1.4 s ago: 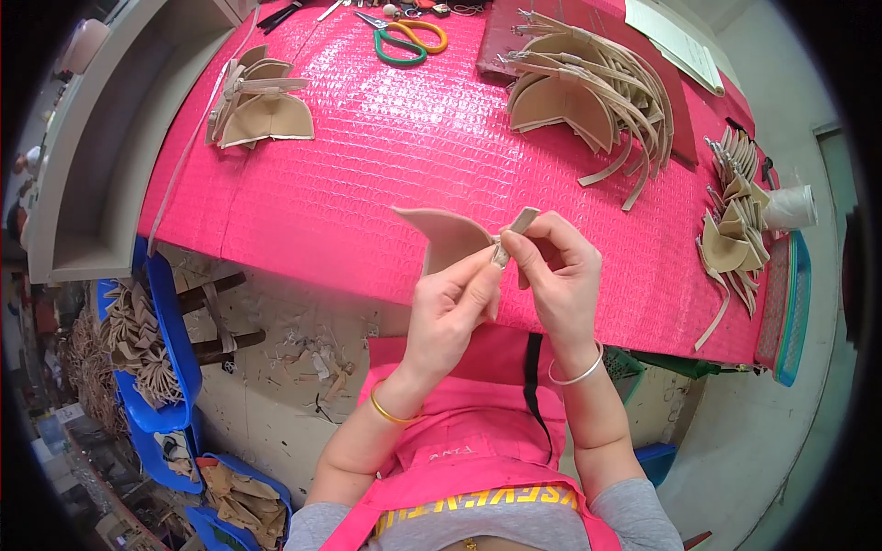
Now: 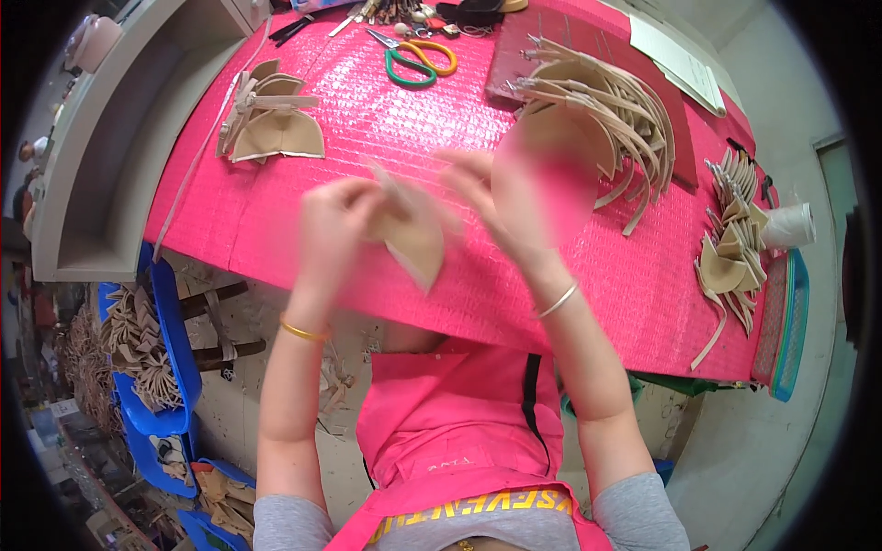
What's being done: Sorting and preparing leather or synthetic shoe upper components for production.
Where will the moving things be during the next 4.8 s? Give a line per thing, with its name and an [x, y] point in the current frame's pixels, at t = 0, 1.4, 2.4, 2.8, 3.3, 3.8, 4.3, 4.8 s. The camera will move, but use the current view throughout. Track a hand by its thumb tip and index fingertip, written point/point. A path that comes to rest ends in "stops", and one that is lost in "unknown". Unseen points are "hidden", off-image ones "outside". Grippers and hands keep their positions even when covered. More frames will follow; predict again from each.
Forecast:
beige heel piece with buckle strap: [411, 237] [279, 146] stops
beige heel piece with buckle strap: [562, 135] [428, 270] [422, 268] [428, 265] [444, 243] [439, 249] [454, 253] [421, 248]
left hand: [370, 193]/[372, 184] [402, 196]/[416, 190] [412, 202]/[425, 187] [427, 218]/[436, 217] [488, 257]/[508, 250] [478, 250]/[502, 245] [488, 277]/[509, 282] [453, 262]/[455, 234]
right hand: [447, 177]/[442, 164] [467, 271]/[461, 251] [437, 209]/[423, 213] [445, 225]/[437, 221] [498, 229]/[490, 212] [507, 325]/[488, 306] [512, 245]/[504, 246] [492, 262]/[478, 269]

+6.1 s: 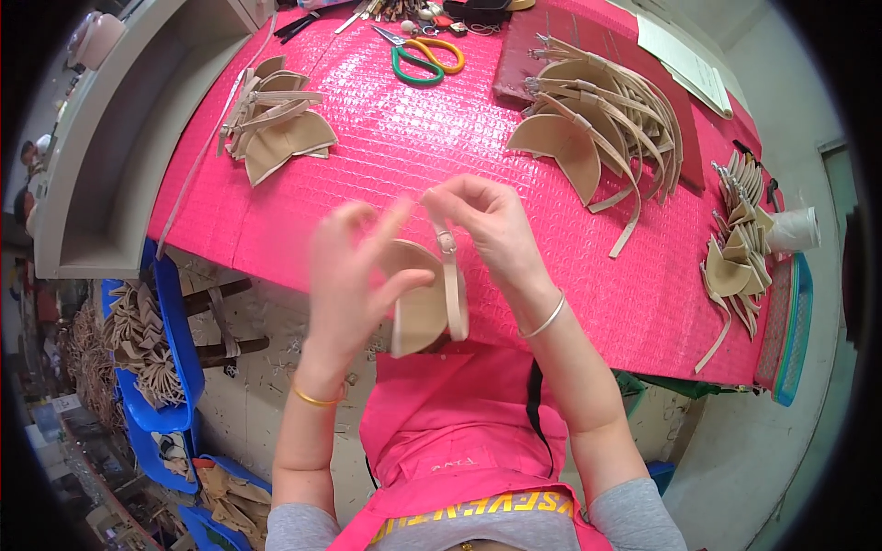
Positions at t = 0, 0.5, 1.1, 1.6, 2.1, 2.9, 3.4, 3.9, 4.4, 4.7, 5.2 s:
beige heel piece with buckle strap: [420, 289] [300, 102] stops
beige heel piece with buckle strap: [560, 143] [560, 143] [448, 253] [420, 261] [419, 272] [455, 261] [467, 234] [463, 237] [448, 234] [468, 231] [463, 231]
left hand: [423, 248]/[413, 223] [283, 117]/[250, 122] [424, 194]/[434, 187] [397, 190]/[409, 188] [391, 199]/[405, 187] [457, 222]/[469, 215] [512, 245]/[534, 242] [502, 240]/[525, 241] [496, 260]/[504, 234] [484, 260]/[497, 232] [503, 277]/[518, 249]
right hand: [430, 193]/[423, 194] [525, 146]/[524, 128] [541, 291]/[533, 262] [521, 320]/[505, 298] [410, 206]/[406, 212] [495, 234]/[483, 193] [530, 297]/[523, 282] [532, 291]/[535, 277] [519, 266]/[528, 275] [516, 262]/[523, 273] [525, 271]/[534, 279]

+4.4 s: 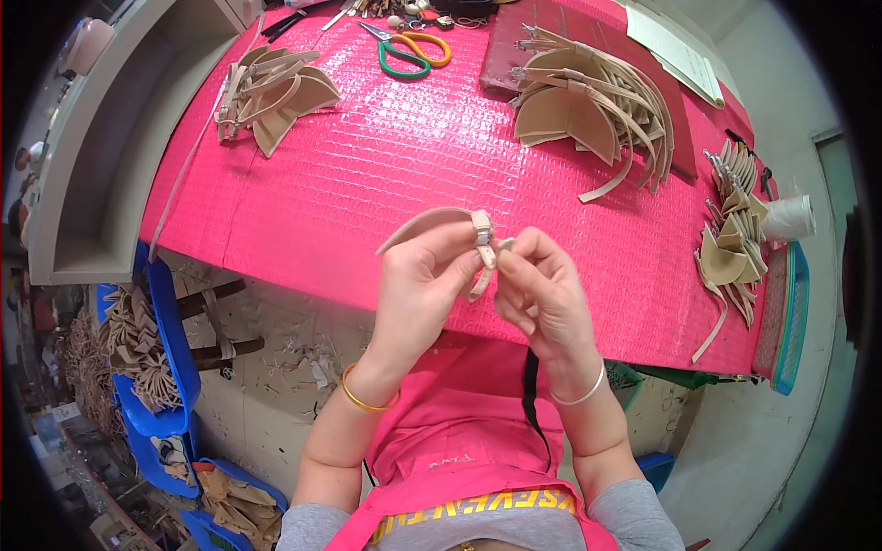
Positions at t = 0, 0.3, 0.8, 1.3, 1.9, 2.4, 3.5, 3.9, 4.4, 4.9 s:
beige heel piece with buckle strap: [434, 229] [455, 225] [451, 226] [431, 255] [431, 252] [430, 255] [300, 121] stops
beige heel piece with buckle strap: [566, 117] [566, 117] [566, 117] [566, 117] [566, 117] [566, 117] [465, 299] [444, 263] [451, 268] [453, 261]
left hand: [483, 253]/[492, 227] [472, 254]/[485, 225] [493, 271]/[507, 243] [488, 265]/[488, 248] [468, 270]/[466, 244] [364, 185]/[351, 203] [460, 243]/[464, 240] [441, 199]/[448, 192] [446, 227]/[452, 204] [452, 214]/[460, 195]
right hand: [507, 258]/[516, 268] [504, 254]/[511, 265] [514, 263]/[523, 271] [506, 257]/[514, 272] [457, 187]/[460, 198] [486, 181]/[484, 163] [537, 297]/[529, 293] [565, 389]/[551, 373] [464, 237]/[457, 236] [465, 214]/[453, 214]

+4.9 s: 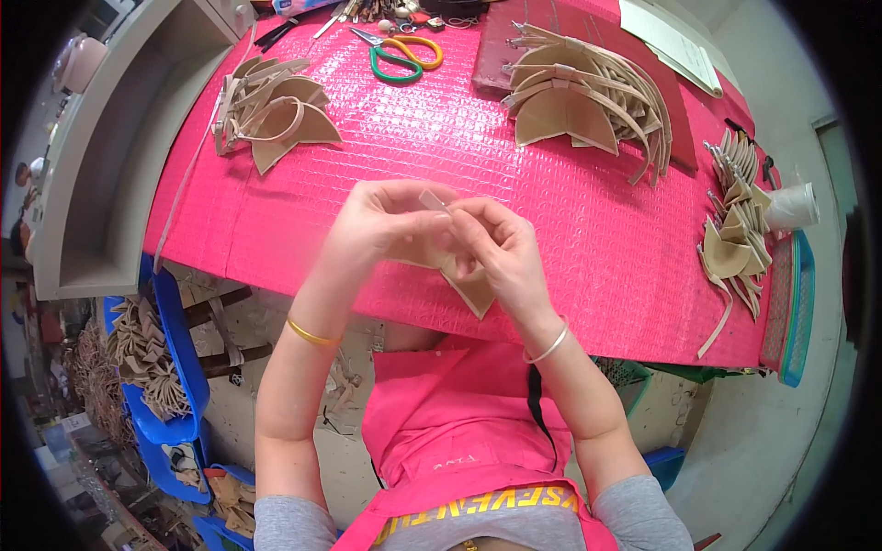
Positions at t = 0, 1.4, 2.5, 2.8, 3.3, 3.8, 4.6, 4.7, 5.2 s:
beige heel piece with buckle strap: [452, 264] [449, 243] [455, 245] [431, 242] [437, 236] [457, 239] [455, 237] [460, 239] [453, 255]
left hand: [447, 220]/[455, 199] [493, 240]/[515, 237] [489, 263]/[508, 282] [489, 270]/[504, 262] [482, 271]/[497, 255] [468, 271]/[500, 259] [503, 280]/[504, 236] [505, 280]/[508, 240] [513, 281]/[516, 266]
right hand: [461, 219]/[450, 219] [514, 301]/[512, 285] [513, 241]/[512, 245] [524, 244]/[507, 244] [515, 244]/[501, 237] [526, 233]/[514, 232] [528, 250]/[519, 250] [527, 259]/[520, 260] [534, 269]/[539, 283]

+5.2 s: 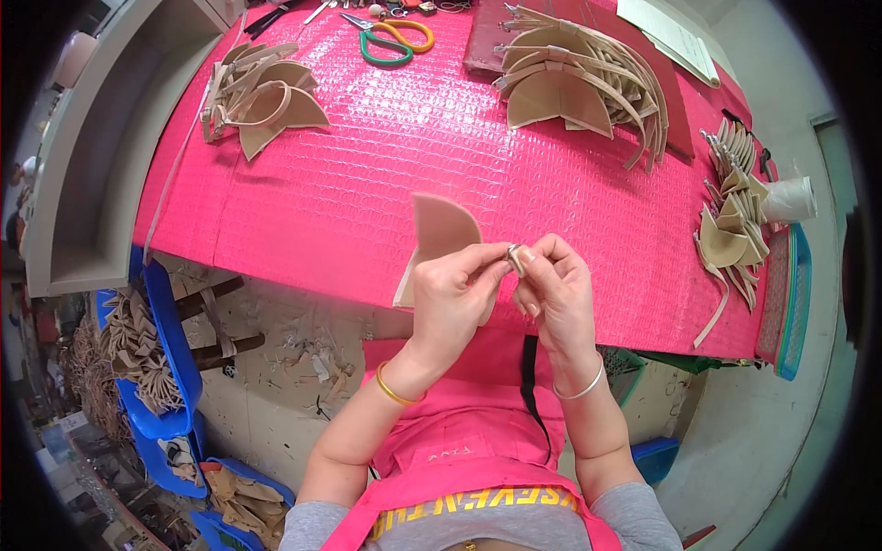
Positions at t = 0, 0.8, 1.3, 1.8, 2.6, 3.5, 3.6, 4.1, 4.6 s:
beige heel piece with buckle strap: [441, 237] [278, 111] [290, 105] stops
beige heel piece with buckle strap: [558, 102] [558, 102] [559, 103] [553, 202] [441, 249] [460, 278] [453, 276] [443, 274] [453, 274]
left hand: [503, 264]/[507, 249] [254, 135]/[247, 143] [393, 115]/[393, 86] [517, 175]/[524, 148] [395, 190]/[405, 186] [436, 226]/[447, 201] [429, 231]/[441, 201] [427, 228]/[436, 190] [433, 215]/[439, 180]
right hand: [525, 251]/[530, 266] [481, 133]/[472, 119] [592, 91]/[595, 67] [594, 197]/[589, 183] [553, 351]/[542, 331] [456, 222]/[445, 227] [455, 225]/[446, 228] [446, 211]/[437, 207] [464, 224]/[456, 217]

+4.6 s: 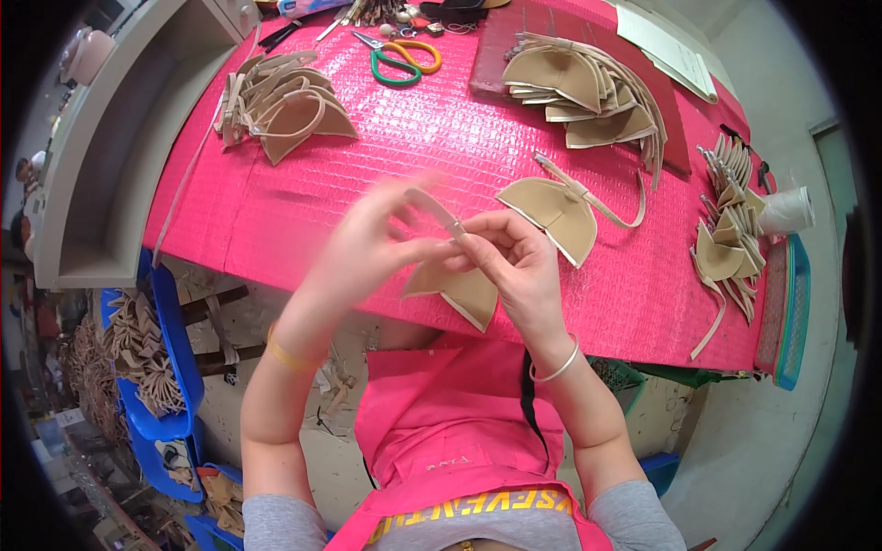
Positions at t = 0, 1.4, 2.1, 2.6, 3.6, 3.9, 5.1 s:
beige heel piece with buckle strap: [458, 285] [456, 265] [427, 232] [445, 235] [438, 239] [431, 233] [423, 245]
left hand: [441, 229]/[447, 197] [496, 266]/[515, 257] [474, 271]/[474, 228] [467, 276]/[477, 256] [460, 278]/[464, 263] [457, 270]/[459, 252] [458, 276]/[462, 265]
right hand: [469, 238]/[462, 232] [508, 326]/[504, 315] [492, 280]/[513, 290] [484, 278]/[497, 281] [471, 277]/[487, 280] [473, 270]/[486, 273] [468, 253]/[471, 250]

